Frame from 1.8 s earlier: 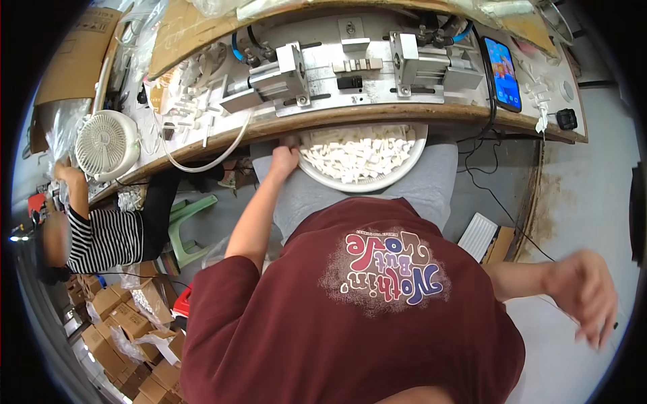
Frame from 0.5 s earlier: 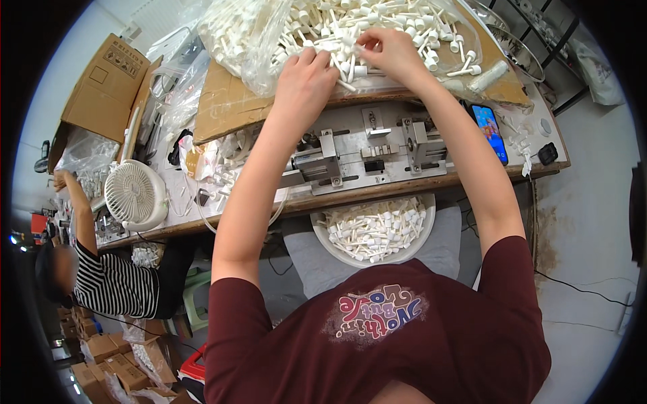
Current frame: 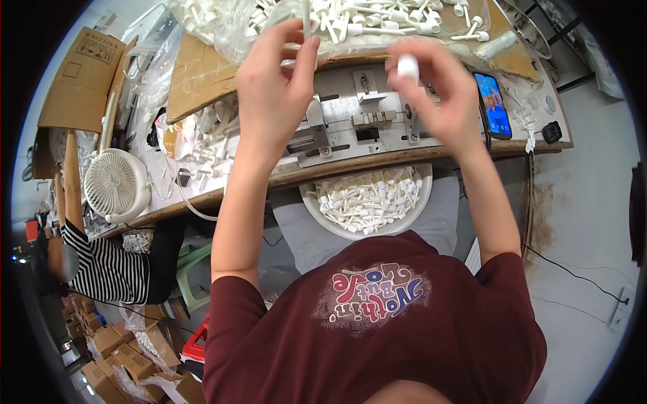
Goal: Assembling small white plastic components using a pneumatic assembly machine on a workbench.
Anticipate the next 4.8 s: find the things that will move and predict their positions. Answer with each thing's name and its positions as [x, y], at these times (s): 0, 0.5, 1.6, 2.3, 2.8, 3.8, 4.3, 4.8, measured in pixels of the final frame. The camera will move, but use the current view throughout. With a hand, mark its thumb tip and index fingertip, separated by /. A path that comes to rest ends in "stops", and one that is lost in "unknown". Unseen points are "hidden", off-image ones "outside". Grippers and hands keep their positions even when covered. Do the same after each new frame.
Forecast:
white plastic stem with cap: [407, 69] [368, 121] [371, 134] hidden hidden hidden hidden hidden
white plastic stem with cap: [306, 22] [334, 110] [356, 132] [368, 116] [370, 129] hidden hidden hidden
white plastic stem with cap: hidden hidden hidden hidden hidden [407, 151] [398, 155] [376, 137]
white plastic stem with cap: hidden hidden hidden hidden [421, 66] [386, 141] [394, 126] [405, 115]
white plastic stem with cap: hidden hidden hidden hidden [433, 31] [426, 124] [444, 129] [455, 132]
left hand: [315, 41]/[310, 31] [348, 138]/[341, 111] [360, 162]/[359, 142] [375, 154]/[375, 139] [383, 154]/[376, 121] [389, 160]/[384, 135] [390, 171]/[387, 162] [376, 154]/[370, 146]
right hand: [388, 85]/[396, 59] [379, 154]/[373, 139] [403, 48]/[401, 26] [406, 20]/[400, 12] [428, 56]/[412, 38] [397, 123]/[389, 121] [413, 119]/[407, 110] [428, 115]/[423, 104]

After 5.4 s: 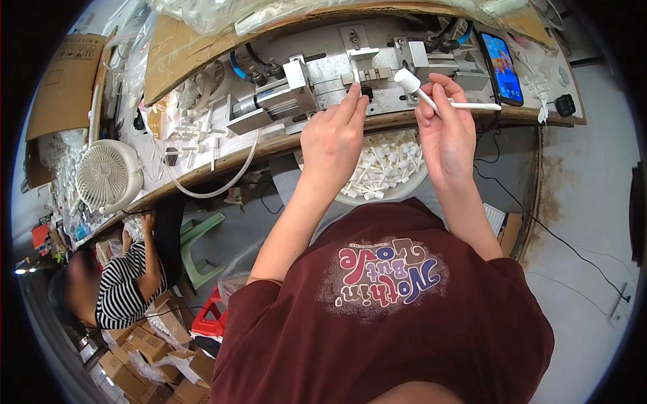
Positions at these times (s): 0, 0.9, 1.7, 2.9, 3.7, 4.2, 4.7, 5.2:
white plastic stem with cap: [356, 79] [361, 91] hidden hidden hidden hidden hidden hidden
white plastic stem with cap: [418, 90] [400, 142] [355, 76] hidden hidden hidden hidden hidden
white plastic stem with cap: [469, 106] [442, 110] [438, 117] [356, 76] hidden hidden hidden hidden
left hand: [358, 117]/[363, 100] [383, 160]/[389, 129] [366, 118]/[363, 101] [366, 118]/[363, 101] unknown
right hand: [440, 88]/[433, 76] [408, 106]/[395, 103] [441, 104]/[404, 109] [419, 124]/[389, 127] [382, 142]/[363, 149] [369, 152]/[358, 159] [363, 157]/[356, 155] outside

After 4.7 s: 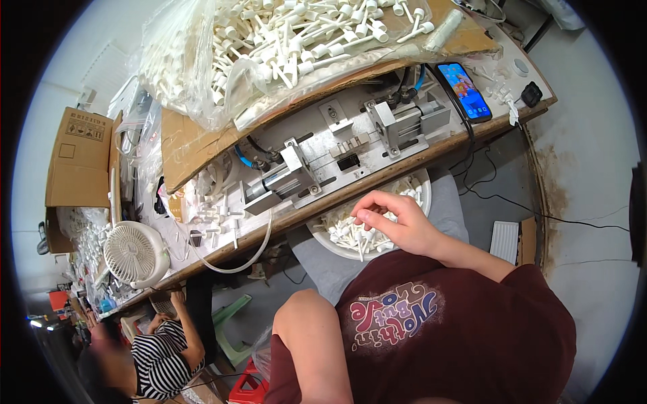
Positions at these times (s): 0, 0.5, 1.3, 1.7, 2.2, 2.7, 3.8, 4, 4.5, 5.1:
white plastic stem with cap: hidden hidden hidden [314, 34] [353, 160] [344, 146] hidden hidden hidden hidden
white plastic stem with cap: hidden hidden hidden [343, 30] [398, 189] [403, 148] [343, 144] [343, 144] [346, 152] hidden
white plastic stem with cap: hidden hidden hidden hidden hidden hidden hidden [318, 62] [353, 143] [342, 143]
left hand: outside outside [333, 268]/[305, 265] [334, 218]/[320, 202] [366, 185]/[352, 169] [357, 179]/[356, 164] [361, 180]/[358, 163] [361, 178]/[356, 163] [364, 188]/[359, 174] [385, 230]/[379, 213]
right hand: [362, 214]/[356, 214] [325, 73]/[314, 65] [308, 48]/[297, 42] [314, 46]/[300, 30] [378, 172]/[355, 151] [395, 153]/[391, 153] [305, 68]/[329, 57] [308, 73]/[327, 60] [371, 166]/[363, 152] [365, 176]/[364, 171]

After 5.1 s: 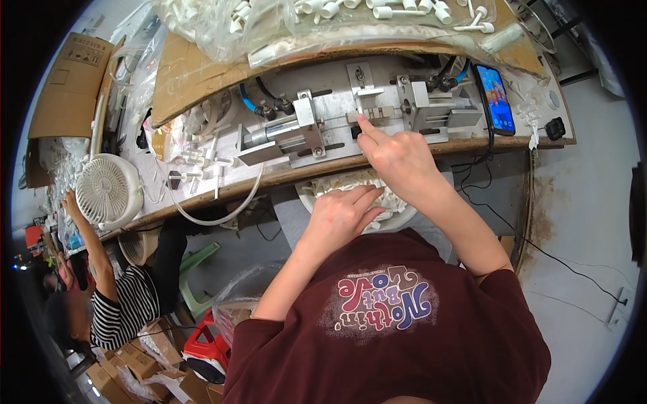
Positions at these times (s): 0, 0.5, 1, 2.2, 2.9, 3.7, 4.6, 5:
white plastic stem with cap: [360, 109] [359, 161] hidden hidden hidden hidden hidden hidden
white plastic stem with cap: hidden hidden hidden [403, 163] [404, 169] [360, 112] hidden hidden
white plastic stem with cap: hidden hidden hidden [412, 160] [414, 173] [432, 143] [359, 110] [359, 112]
white plastic stem with cap: hidden hidden outside [422, 145] [424, 153] [449, 145] [428, 132] [415, 129]
left hand: [381, 212]/[380, 193] [374, 214]/[376, 202] [369, 215]/[372, 202] [363, 160]/[365, 143] [392, 181]/[399, 155] [373, 151]/[368, 137] [370, 153]/[369, 137] [366, 152]/[366, 138]
right hand: [375, 150]/[376, 146] [332, 5]/outside outside [411, 141]/[411, 141] [417, 144]/[418, 148] [431, 145]/[430, 135] [410, 158]/[424, 116] [404, 159]/[416, 136]

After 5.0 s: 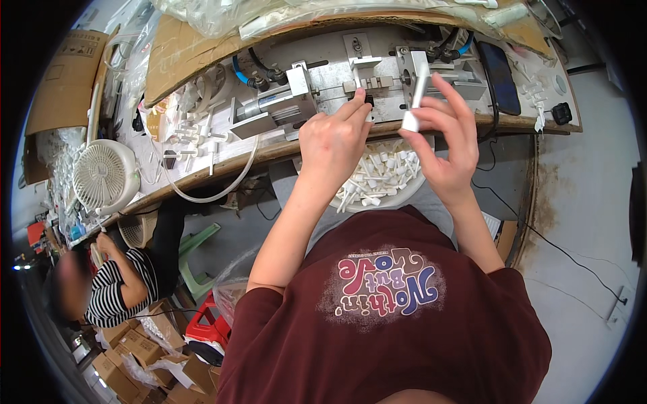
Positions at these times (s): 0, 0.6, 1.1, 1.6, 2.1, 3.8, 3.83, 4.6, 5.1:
round white basin of plastic parts: [369, 176] [369, 176] [369, 176] [369, 176] [364, 182] [352, 181] [353, 182] [345, 182] [337, 175]
white plastic stem with cap: [416, 99] [358, 79] [355, 77] hidden hidden hidden hidden hidden hidden
left hand: [365, 124]/[365, 110] [379, 197]/[380, 176] [376, 205]/[382, 178] [354, 206]/[355, 178] [336, 226]/[323, 208] [310, 251]/[298, 247] [311, 254]/[298, 250] [307, 270]/[288, 266] [296, 391]/[297, 392]
right hand: [404, 130]/[417, 105] [371, 123]/[368, 112] [369, 124]/[367, 113] [447, 131]/[448, 126] [402, 194]/[408, 196] [389, 191]/[383, 184] [389, 190]/[383, 184] [379, 172]/[373, 165] [380, 165]/[376, 155]

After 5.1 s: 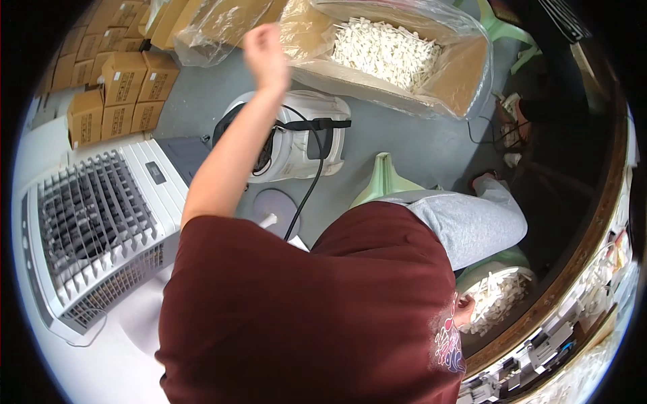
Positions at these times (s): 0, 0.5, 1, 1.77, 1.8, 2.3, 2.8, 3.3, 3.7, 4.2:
black cabled device with orange button: [247, 133] [249, 117] [244, 133] [239, 127] [233, 158] [234, 137] [231, 124] stops
left hand: [277, 27]/[272, 28] [265, 121]/[220, 120] [258, 144]/[228, 140] [244, 154]/[220, 149] [240, 163]/[219, 160] [224, 116]/[224, 137] [219, 110]/[230, 129] [221, 117]/[241, 126] [218, 124]/[238, 129] [216, 122]/[238, 128]

